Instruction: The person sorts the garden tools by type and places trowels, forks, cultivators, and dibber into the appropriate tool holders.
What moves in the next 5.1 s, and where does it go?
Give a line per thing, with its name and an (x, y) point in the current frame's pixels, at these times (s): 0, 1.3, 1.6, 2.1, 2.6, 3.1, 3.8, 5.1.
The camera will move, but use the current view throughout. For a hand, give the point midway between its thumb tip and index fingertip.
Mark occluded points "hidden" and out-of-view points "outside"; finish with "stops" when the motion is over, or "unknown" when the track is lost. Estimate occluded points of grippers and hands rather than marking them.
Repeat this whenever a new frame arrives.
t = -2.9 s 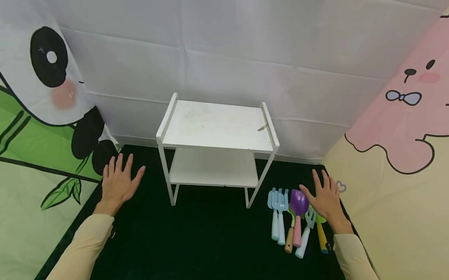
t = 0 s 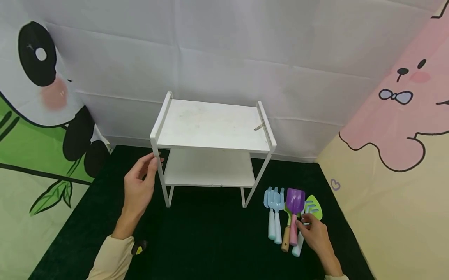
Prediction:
purple scoop trowel with pink handle: (295, 214) (295, 215) (295, 215) (294, 214) (294, 213) (292, 212) (289, 212) (272, 212)
right hand: (292, 218) (287, 221) (288, 221) (287, 221) (289, 221) (288, 221) (286, 222) (271, 224)

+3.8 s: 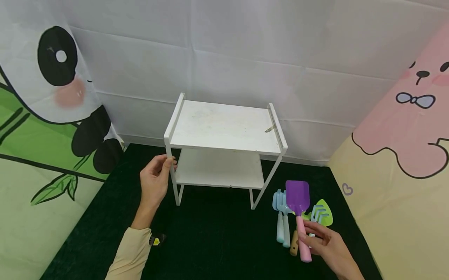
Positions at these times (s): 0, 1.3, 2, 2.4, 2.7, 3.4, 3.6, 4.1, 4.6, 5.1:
purple scoop trowel with pink handle: (299, 215) (282, 215) (269, 197) (264, 186) (260, 177) (250, 158) (248, 152) (241, 145) (229, 138) (223, 134)
right hand: (295, 226) (281, 227) (269, 210) (263, 199) (258, 191) (249, 172) (247, 166) (239, 157) (228, 149) (220, 143)

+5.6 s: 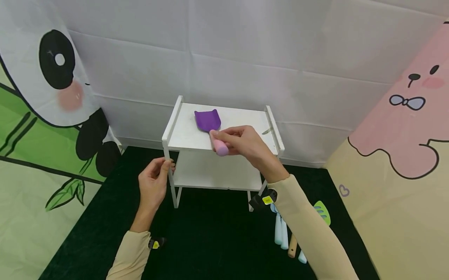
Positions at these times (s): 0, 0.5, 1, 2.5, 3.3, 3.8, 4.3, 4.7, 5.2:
purple scoop trowel with pink handle: (211, 131) (205, 127) (202, 122) stops
right hand: (209, 136) (200, 131) (195, 127) (199, 128) (208, 137) (215, 145) (223, 156) (232, 164) (240, 174)

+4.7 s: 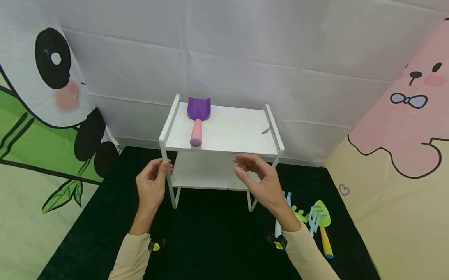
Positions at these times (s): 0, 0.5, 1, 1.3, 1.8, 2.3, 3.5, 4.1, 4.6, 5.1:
right hand: (231, 164) (239, 174) (246, 182) (250, 187) (261, 197) (273, 204) (303, 227) (307, 236) (303, 239) (301, 240)

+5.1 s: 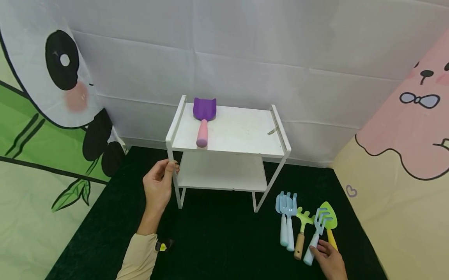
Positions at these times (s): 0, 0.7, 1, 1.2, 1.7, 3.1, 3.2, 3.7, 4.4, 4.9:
light blue hand cultivator: (316, 234) (315, 234) (313, 232) (312, 231) (308, 230) (295, 224) (293, 223) (284, 219) (266, 213) (258, 207)
right hand: (307, 242) (303, 241) (302, 240) (300, 239) (298, 239) (286, 233) (286, 233) (278, 229) (261, 224) (253, 219)

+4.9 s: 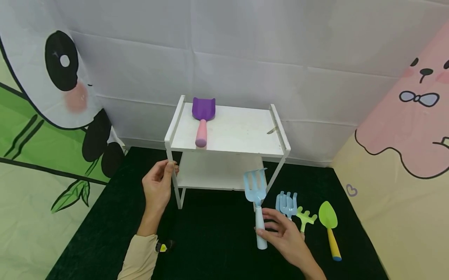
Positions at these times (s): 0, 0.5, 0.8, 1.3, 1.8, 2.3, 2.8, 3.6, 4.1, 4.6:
light blue hand cultivator: (258, 206) (250, 199) (246, 193) (238, 186) (235, 181) (230, 176) (223, 172) (209, 167) (203, 166) (202, 164)
right hand: (253, 219) (245, 211) (241, 205) (233, 197) (229, 191) (224, 184) (217, 178) (204, 171) (198, 169) (195, 168)

